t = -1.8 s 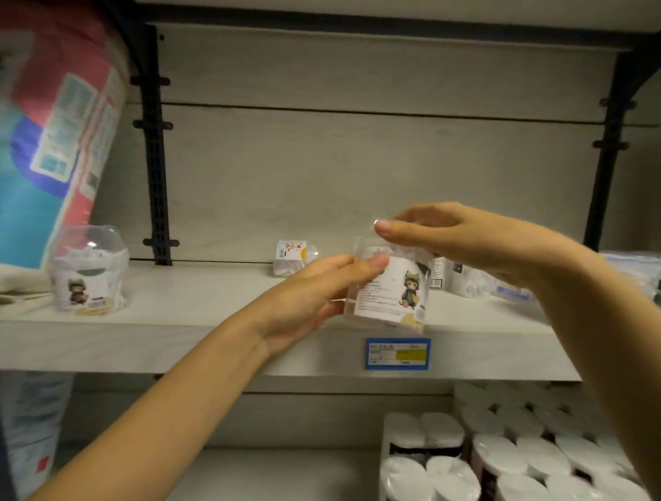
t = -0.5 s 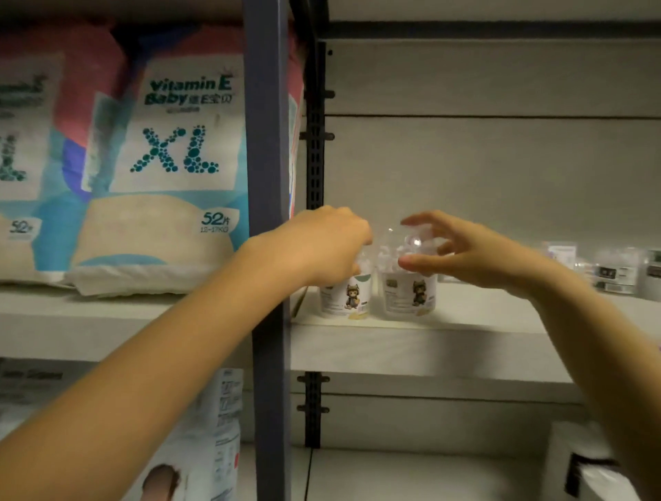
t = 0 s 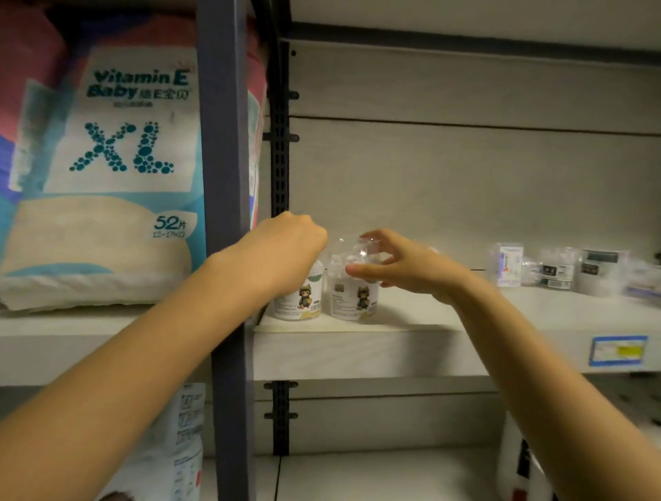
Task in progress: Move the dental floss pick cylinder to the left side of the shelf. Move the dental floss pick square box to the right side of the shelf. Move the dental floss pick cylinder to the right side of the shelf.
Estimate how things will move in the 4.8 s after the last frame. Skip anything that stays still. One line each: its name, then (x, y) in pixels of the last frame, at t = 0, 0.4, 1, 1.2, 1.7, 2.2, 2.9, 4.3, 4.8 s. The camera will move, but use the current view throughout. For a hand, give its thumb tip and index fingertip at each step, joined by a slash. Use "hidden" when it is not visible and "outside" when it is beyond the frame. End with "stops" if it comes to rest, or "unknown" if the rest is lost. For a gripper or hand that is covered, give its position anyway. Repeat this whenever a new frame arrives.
square floss pick box with purple label: (507, 264) (507, 264) (507, 264) (496, 266) (586, 280) (574, 262) outside outside outside
left hand: (295, 253)/(309, 251) (421, 263)/(413, 261) (520, 274)/(515, 276) (513, 270)/(508, 272) (594, 249)/(581, 253) (585, 255)/(567, 257) outside outside (590, 292)/(574, 286)
right hand: (344, 268)/(355, 237) (442, 291)/(431, 262) (536, 248)/(519, 231) (507, 254)/(492, 235) (603, 264)/(552, 235) outside/(643, 235) outside outside outside/(644, 268)

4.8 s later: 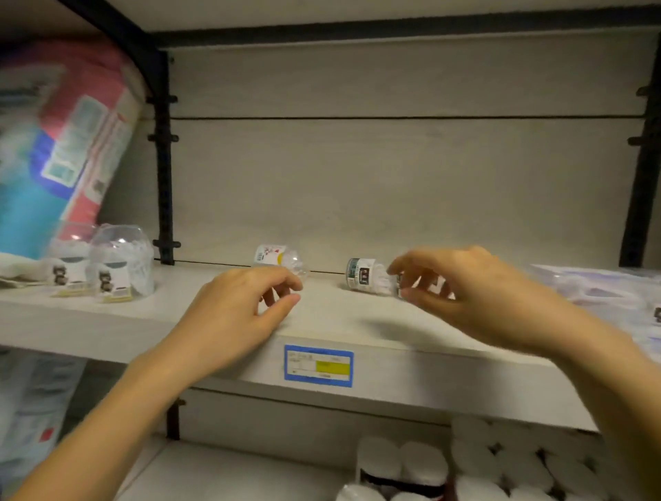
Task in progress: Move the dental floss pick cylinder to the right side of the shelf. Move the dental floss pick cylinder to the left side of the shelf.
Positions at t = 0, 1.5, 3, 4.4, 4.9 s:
floss pick cylinder with black and green label: (371, 276) (293, 271) outside hidden hidden
left hand: (303, 294)/(307, 287) (249, 273)/(272, 243) outside (476, 301)/(488, 302) (256, 277)/(264, 281)
right hand: (392, 288)/(376, 272) (280, 259)/(267, 234) outside outside (338, 264)/(327, 259)

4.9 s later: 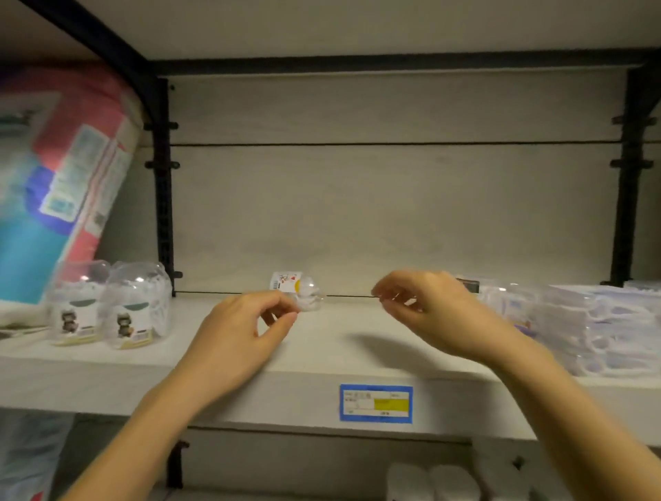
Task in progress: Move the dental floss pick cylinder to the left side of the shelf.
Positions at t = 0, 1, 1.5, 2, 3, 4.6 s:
clear floss pick cylinder with white cat label: (296, 289) (288, 283) (297, 301) (291, 304) (122, 297) hidden
left hand: (297, 312)/(306, 316) (255, 297)/(255, 281) (296, 291)/(317, 299) (302, 302)/(319, 274) (121, 306)/(140, 250) (155, 303)/(180, 299)
right hand: (380, 295)/(365, 289) (303, 304)/(289, 262) (340, 316)/(281, 236) (324, 307)/(318, 247) (141, 296)/(199, 253) (252, 332)/(252, 308)

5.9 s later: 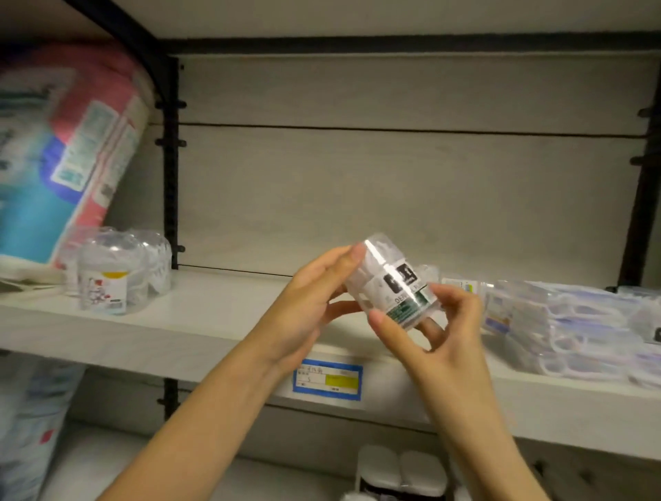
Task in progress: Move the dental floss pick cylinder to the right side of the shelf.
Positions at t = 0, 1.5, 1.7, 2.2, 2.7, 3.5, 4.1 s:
floss pick cylinder with black and green label: (390, 283) outside outside outside outside hidden hidden
floss pick cylinder with black and green label: (419, 291) (419, 291) (419, 291) (419, 291) (419, 291) (414, 291) (326, 297)
left hand: (364, 252)/(387, 254) outside outside/(646, 307) (625, 348)/(577, 315) (451, 346)/(442, 345) (283, 300)/(287, 302) (320, 357)/(326, 232)
right hand: (373, 321)/(419, 284) outside outside outside outside/(653, 432) (397, 273)/(418, 256) (353, 293)/(319, 253)

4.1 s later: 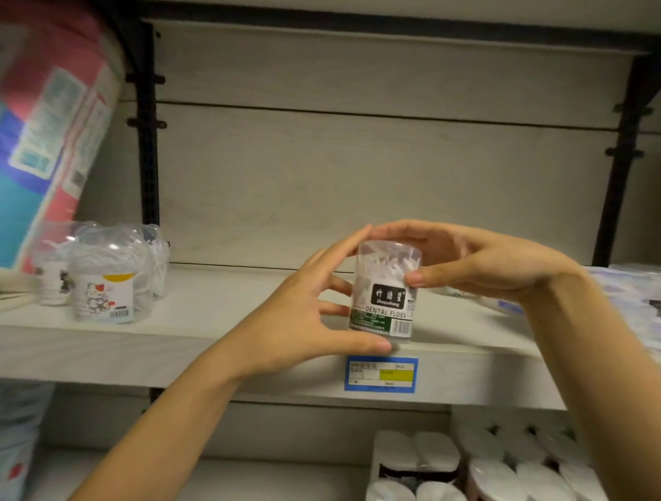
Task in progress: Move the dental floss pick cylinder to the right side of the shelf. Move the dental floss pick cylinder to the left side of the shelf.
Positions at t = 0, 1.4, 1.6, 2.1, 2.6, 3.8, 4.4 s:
floss pick cylinder with black and green label: (385, 290) outside outside outside stops
clear floss pick cylinder with white cat label: (562, 284) (562, 284) (562, 284) (562, 284) hidden (364, 270) (348, 261)
left hand: (395, 353)/(382, 222) outside outside (614, 363)/(583, 322) (366, 307)/(360, 306) (376, 282)/(368, 254) (320, 274)/(331, 242)
right hand: (411, 284)/(367, 244) outside outside outside (448, 264)/(422, 249) (380, 300)/(323, 246) (369, 266)/(358, 213)

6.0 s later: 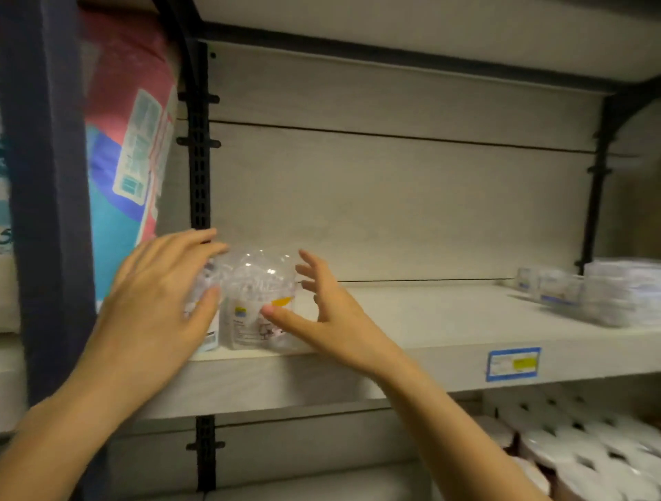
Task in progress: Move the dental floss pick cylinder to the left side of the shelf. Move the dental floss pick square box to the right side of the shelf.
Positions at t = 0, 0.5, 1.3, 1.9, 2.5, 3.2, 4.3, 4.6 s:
square floss pick box with purple label: (559, 288) (559, 288) (556, 285) (645, 274) outside outside outside outside
square floss pick box with purple label: (625, 273) (625, 273) (625, 273) (625, 273) (625, 273) (625, 273) (625, 276) (654, 257)
left hand: (216, 291)/(221, 252) (467, 318)/(466, 312) (557, 298)/(559, 281) (613, 268)/(602, 258) outside/(630, 247) (659, 316)/(607, 253) (656, 307)/(612, 284) outside/(631, 245)
right hand: (263, 309)/(296, 248) (498, 336)/(479, 321) outside outside outside outside (658, 308)/(609, 275) outside/(643, 245)

